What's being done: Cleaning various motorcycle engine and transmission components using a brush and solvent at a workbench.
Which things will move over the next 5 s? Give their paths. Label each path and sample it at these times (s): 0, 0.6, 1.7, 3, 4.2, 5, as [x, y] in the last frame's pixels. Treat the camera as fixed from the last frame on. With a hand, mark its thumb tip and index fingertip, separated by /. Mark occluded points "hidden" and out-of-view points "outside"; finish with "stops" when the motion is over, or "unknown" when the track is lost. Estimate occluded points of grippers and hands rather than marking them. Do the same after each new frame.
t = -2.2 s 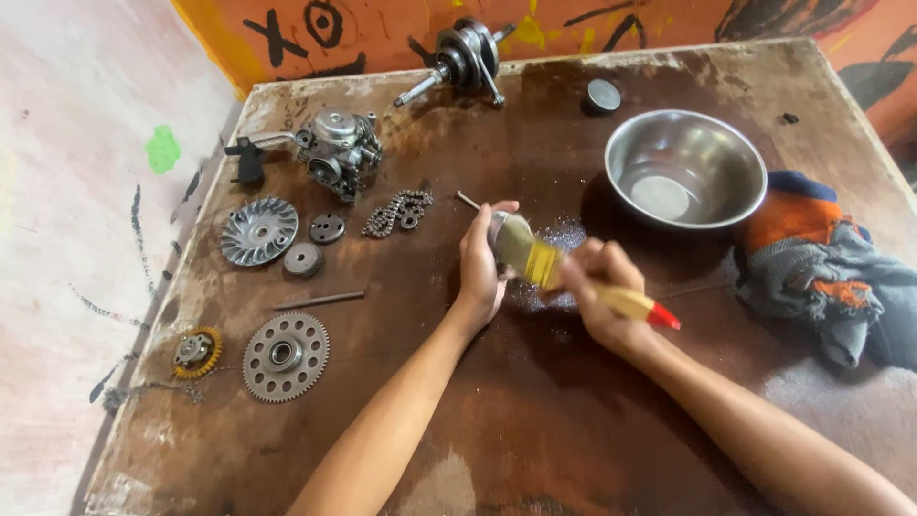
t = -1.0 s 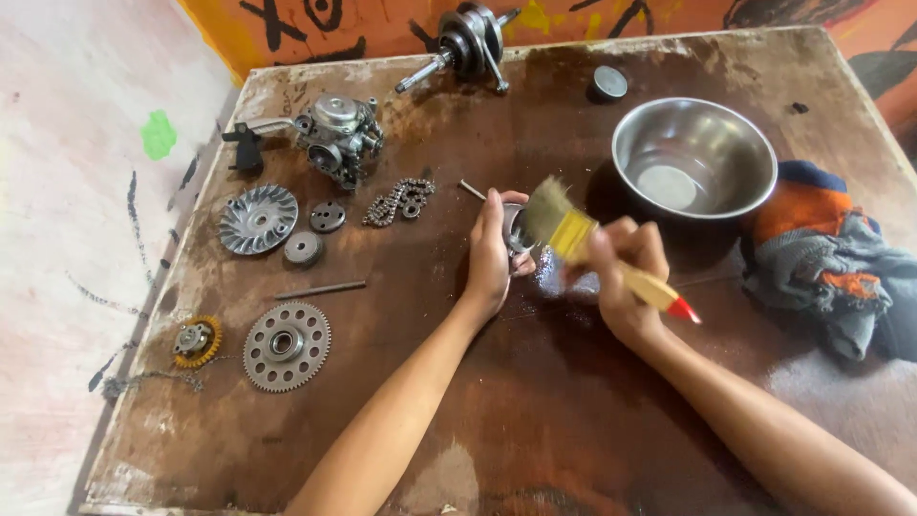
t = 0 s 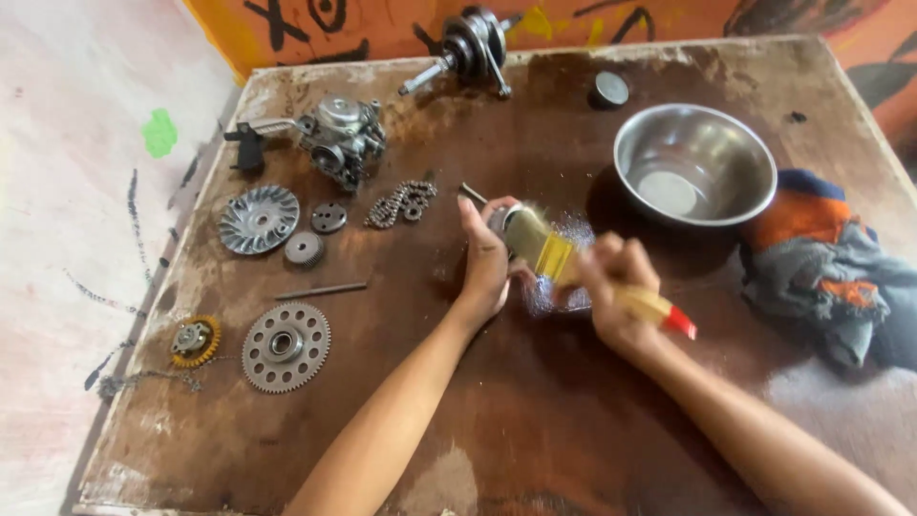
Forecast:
paintbrush with yellow ferrule and red-tipped handle: [560, 261] [560, 259] [577, 229] [557, 261] [544, 284] [558, 261]
left hand: [458, 200]/[515, 200] [459, 198]/[514, 204] [464, 192]/[518, 205] [490, 187]/[516, 185] [475, 186]/[518, 198] [469, 190]/[526, 206]
right hand: [597, 240]/[612, 253] [572, 257]/[593, 268] [598, 229]/[610, 241] [589, 244]/[603, 258] [584, 292]/[596, 277] [564, 268]/[579, 279]

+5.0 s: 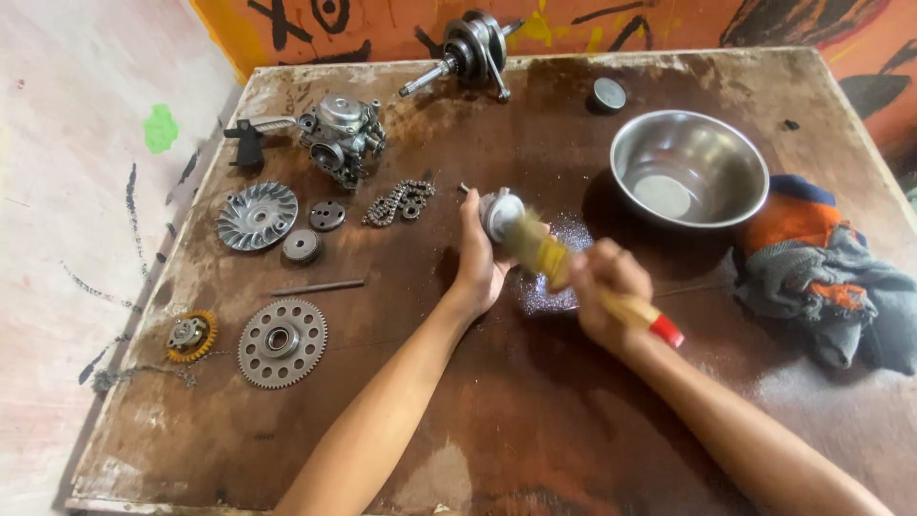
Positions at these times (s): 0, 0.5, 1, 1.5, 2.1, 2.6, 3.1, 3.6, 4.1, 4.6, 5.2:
paintbrush with yellow ferrule and red-tipped handle: [556, 262] [549, 267] [563, 258] [561, 259] [570, 240] [574, 235] [561, 250] [567, 243] [566, 246] [552, 261] [557, 244]
left hand: [468, 192]/[524, 208] [485, 195]/[500, 191] [513, 203]/[520, 203] [501, 196]/[514, 198] [489, 194]/[507, 205] [499, 202]/[492, 204] [499, 194]/[499, 204] [486, 191]/[508, 192] [490, 196]/[493, 204] [488, 195]/[504, 196] [495, 198]/[495, 191]
right hand: [561, 270]/[577, 280] [556, 276]/[568, 286] [578, 263]/[592, 264] [584, 263]/[601, 270] [578, 254]/[597, 275] [579, 254]/[589, 270] [573, 262]/[587, 278] [573, 260]/[586, 270] [567, 271]/[575, 277] [561, 275]/[571, 283] [581, 244]/[592, 252]

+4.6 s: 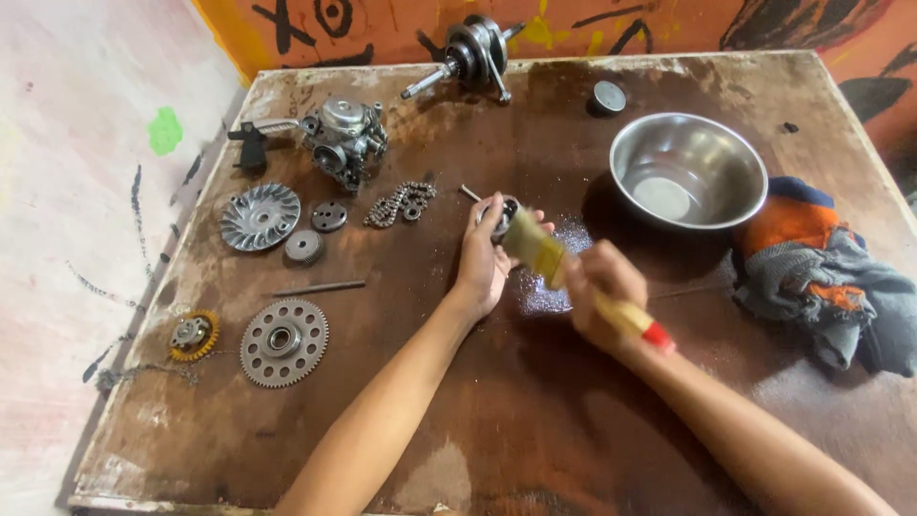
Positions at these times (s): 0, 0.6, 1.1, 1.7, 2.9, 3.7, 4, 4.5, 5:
paintbrush with yellow ferrule and red-tipped handle: [553, 261] [558, 244] [565, 238] [586, 212] [562, 229] [563, 233] [553, 246] [550, 253] [553, 241]
small metal piston: [503, 216] [502, 209] [498, 211] stops
left hand: [490, 195]/[506, 197] [497, 198]/[497, 191] [493, 200]/[505, 195] [475, 193]/[500, 192] [497, 190]/[505, 188] [489, 182]/[481, 198] [485, 180]/[491, 194] [484, 180]/[481, 197] [484, 181]/[480, 197]
right hand: [562, 275]/[572, 283] [582, 244]/[593, 253] [585, 240]/[596, 252] [614, 199]/[618, 208] [580, 223]/[587, 236] [593, 220]/[596, 231] [582, 232]/[592, 245] [585, 233]/[595, 250] [579, 229]/[591, 242]

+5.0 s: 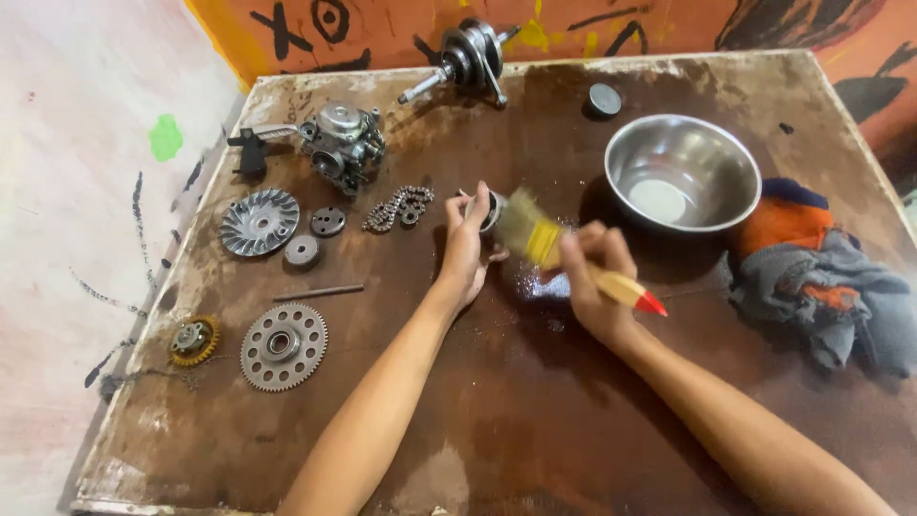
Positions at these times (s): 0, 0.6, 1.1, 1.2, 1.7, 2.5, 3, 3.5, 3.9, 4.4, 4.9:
paintbrush with yellow ferrule and red-tipped handle: [549, 244] [552, 245] [566, 232] [562, 230] [555, 244] [528, 262] [536, 242] [663, 166] [700, 165] [540, 227] [549, 228]
small metal piston: [490, 212] [493, 215] [496, 217] [500, 219] [491, 214] [508, 221] [502, 224] [502, 222] stops
left hand: [481, 185]/[477, 201] [487, 194]/[473, 200] [486, 190]/[483, 201] [488, 188]/[485, 205] [454, 183]/[497, 189] [490, 199]/[512, 193] [490, 195]/[512, 188] [485, 194]/[503, 194] [478, 191]/[503, 190] [469, 192]/[500, 186] [473, 188]/[510, 190]
right hand: [574, 231]/[586, 243] [558, 248]/[574, 258] [582, 238]/[593, 250] [590, 225]/[597, 233] [583, 230]/[594, 239] [535, 264]/[549, 277] [540, 249]/[558, 265] [684, 145]/[701, 165] [716, 144]/[727, 152] [551, 219]/[561, 235] [551, 231]/[557, 246]

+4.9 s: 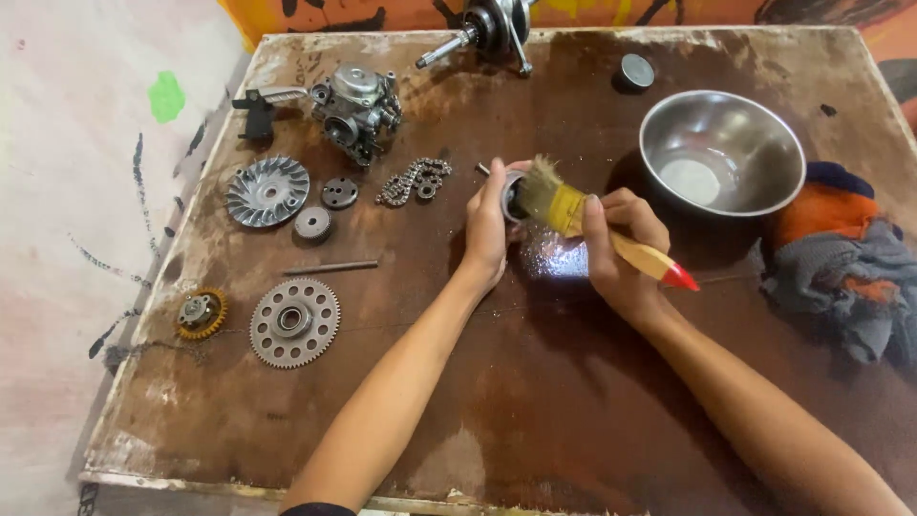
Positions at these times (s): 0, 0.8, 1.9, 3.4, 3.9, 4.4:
paintbrush with yellow ferrule and red-tipped handle: [572, 211] [554, 220] [561, 221] [541, 244] [546, 240] [551, 236]
right hand: [574, 215]/[579, 230] [568, 216]/[577, 235] [577, 208]/[592, 229] [563, 230]/[580, 254] [568, 225]/[585, 245] [574, 220]/[585, 239]

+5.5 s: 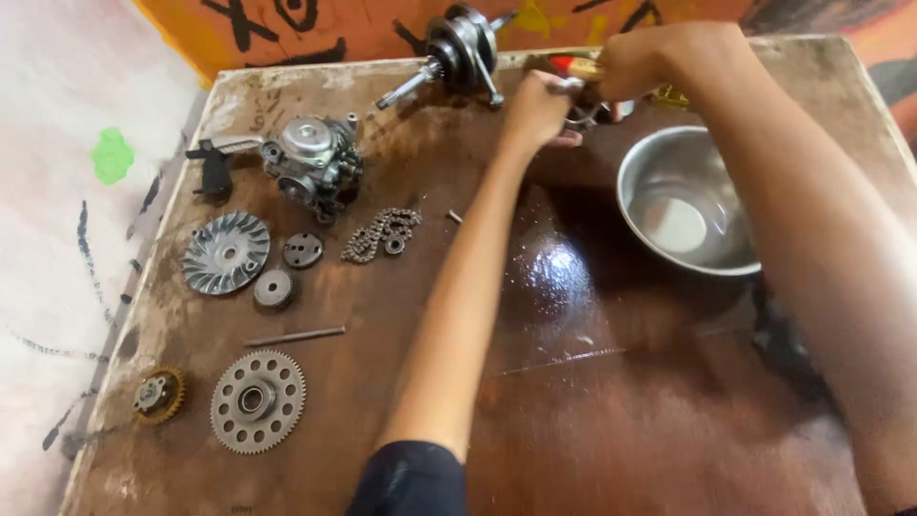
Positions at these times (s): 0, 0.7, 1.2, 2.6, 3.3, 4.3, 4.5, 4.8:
paintbrush with yellow ferrule and red-tipped handle: [652, 89] [609, 60] [428, 220] [715, 208] [657, 223] [514, 294] [553, 264] [531, 302]
large steel gear with holes: [258, 401] [258, 401] [258, 401] [391, 317] [520, 275] [510, 255] [500, 259] [491, 241]
left hand: [575, 83]/[569, 80] [584, 92]/[573, 96] [312, 276]/[311, 274] [314, 281]/[410, 268] [463, 238]/[536, 238] [454, 233]/[514, 237] [456, 229]/[517, 223] [434, 225]/[477, 215]
right hand: [599, 100]/[612, 110] [606, 83]/[631, 77] [339, 166]/[359, 176] [747, 202]/[757, 202] [702, 210]/[719, 211] [546, 288]/[561, 302] [573, 284]/[590, 302] [566, 294]/[582, 313]

